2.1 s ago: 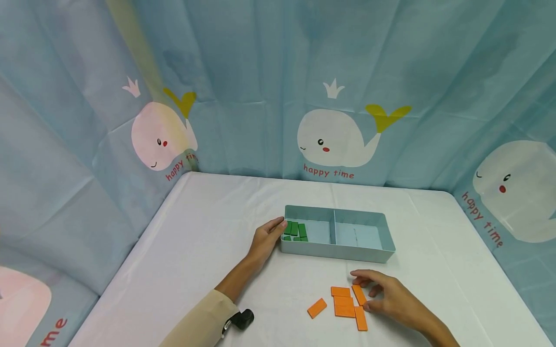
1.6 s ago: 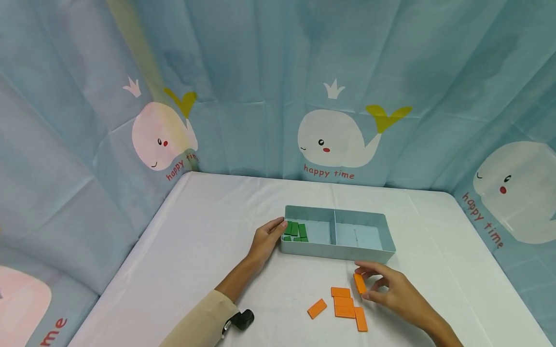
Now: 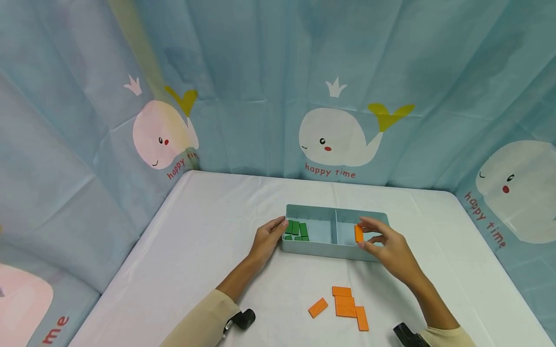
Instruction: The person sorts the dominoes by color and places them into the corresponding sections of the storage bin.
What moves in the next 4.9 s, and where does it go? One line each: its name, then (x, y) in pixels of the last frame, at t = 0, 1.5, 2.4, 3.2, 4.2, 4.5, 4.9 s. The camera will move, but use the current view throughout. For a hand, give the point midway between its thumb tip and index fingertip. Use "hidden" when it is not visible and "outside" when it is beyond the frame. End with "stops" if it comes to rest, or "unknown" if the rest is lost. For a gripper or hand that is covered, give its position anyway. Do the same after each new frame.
orange domino: (359, 234) (343, 229) stops
right hand: (355, 233) (338, 227) (341, 228) (348, 231) (339, 270) (340, 283) (348, 293)

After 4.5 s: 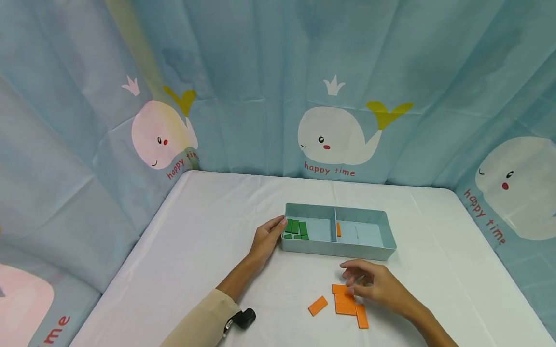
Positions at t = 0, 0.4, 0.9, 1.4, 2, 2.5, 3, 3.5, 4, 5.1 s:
orange domino: (361, 316) (361, 316) (361, 316) (362, 317) (363, 306) (365, 279) (367, 253) (362, 240) (357, 231) (349, 228)
right hand: (340, 282) (347, 291) (354, 304) (354, 315) (356, 304) (360, 276) (365, 251) (359, 237) (354, 228) (344, 225)

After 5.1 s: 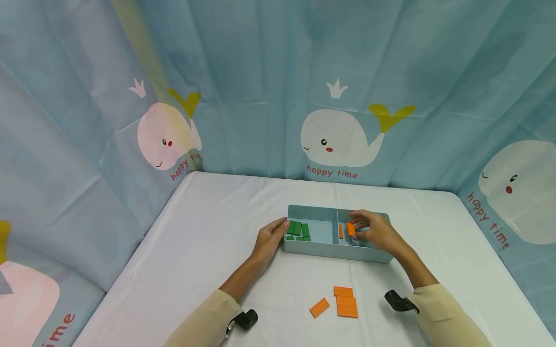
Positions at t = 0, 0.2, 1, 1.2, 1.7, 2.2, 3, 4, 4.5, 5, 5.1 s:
orange domino: (343, 291) (343, 291) (343, 291) (343, 291) (343, 291) (343, 291) (343, 291) (344, 293) (347, 304) stops
orange domino: (346, 301) (346, 301) (346, 301) (346, 301) (346, 301) (346, 301) (346, 301) (346, 303) (342, 312) stops
orange domino: (347, 311) (347, 311) (347, 311) (347, 311) (347, 311) (347, 311) (347, 311) (347, 314) (337, 323) stops
right hand: (346, 227) (345, 228) (349, 226) (350, 227) (352, 231) (354, 245) (346, 277) (345, 294) (347, 301) (342, 302) (341, 303)

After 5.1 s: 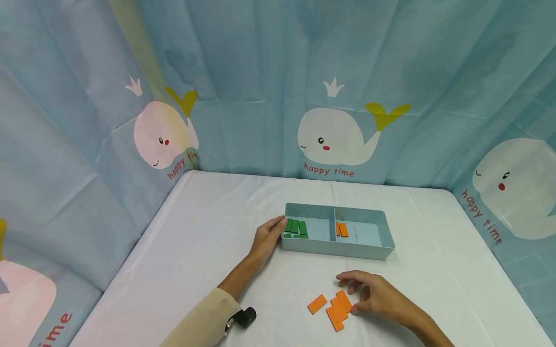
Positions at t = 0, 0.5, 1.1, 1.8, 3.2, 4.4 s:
orange domino: (344, 301) (344, 301) (346, 282) (359, 254) (361, 228) (354, 226)
right hand: (339, 299) (337, 300) (341, 281) (357, 252) (359, 227) (351, 223)

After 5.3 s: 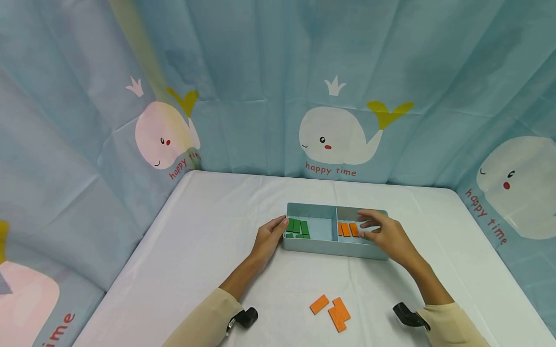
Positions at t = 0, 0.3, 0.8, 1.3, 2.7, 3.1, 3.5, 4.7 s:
orange domino: (341, 308) (341, 308) (341, 308) (341, 308) (341, 308) (341, 309) (340, 306) (353, 257)
right hand: (355, 225) (356, 227) (356, 240) (348, 266) (334, 307) (333, 309) (332, 306) (349, 255)

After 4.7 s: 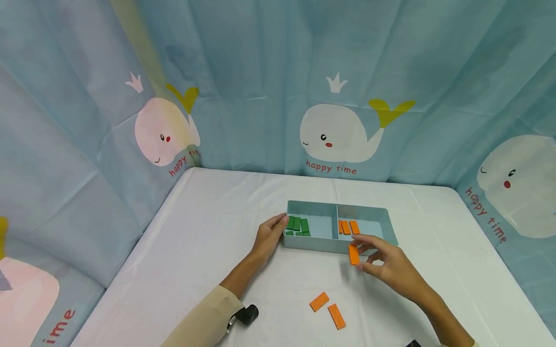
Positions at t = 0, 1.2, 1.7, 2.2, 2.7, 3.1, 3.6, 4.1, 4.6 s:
orange domino: (354, 255) (355, 229) (353, 227) (349, 229) (346, 232) (344, 234) stops
right hand: (349, 253) (351, 227) (348, 225) (345, 226) (342, 229) (340, 230) (341, 228) (344, 224) (347, 231)

